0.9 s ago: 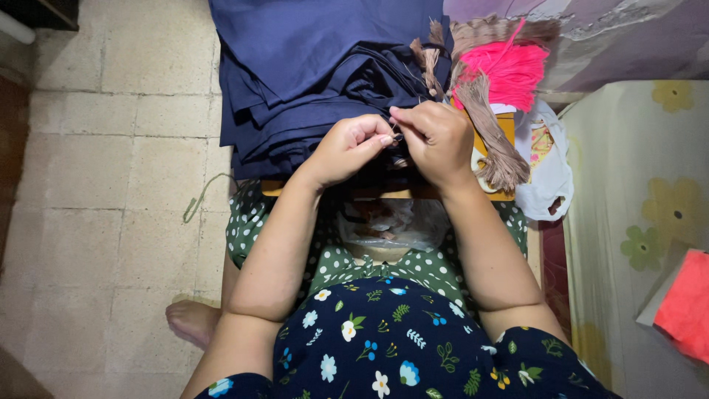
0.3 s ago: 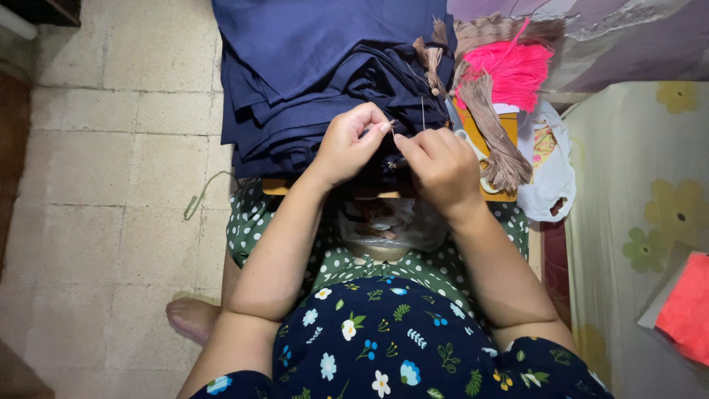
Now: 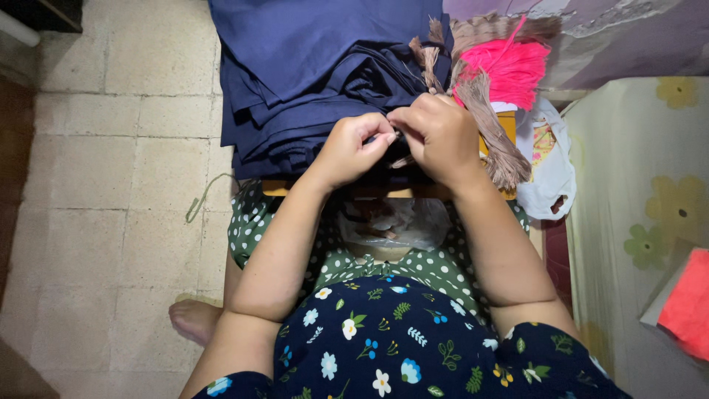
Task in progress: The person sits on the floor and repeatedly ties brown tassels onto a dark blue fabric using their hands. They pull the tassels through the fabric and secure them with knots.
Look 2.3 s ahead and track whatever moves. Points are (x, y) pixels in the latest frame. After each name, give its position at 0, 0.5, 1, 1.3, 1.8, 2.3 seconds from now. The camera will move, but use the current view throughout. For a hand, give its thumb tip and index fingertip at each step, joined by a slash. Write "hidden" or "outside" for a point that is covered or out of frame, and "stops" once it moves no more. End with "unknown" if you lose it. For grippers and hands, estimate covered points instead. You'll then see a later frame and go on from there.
small brown tassel: (397, 134) (388, 124) (388, 120) (398, 126) (383, 125) (395, 122)
left hand: (390, 137)/(391, 140) (381, 119)/(385, 125) (381, 115)/(383, 124) (393, 129)/(395, 135) (379, 117)/(382, 127) (389, 121)/(391, 129)
right hand: (397, 118)/(393, 119) (409, 133)/(388, 129) (400, 137)/(383, 137) (401, 112)/(392, 107) (386, 136)/(378, 139) (402, 126)/(394, 129)

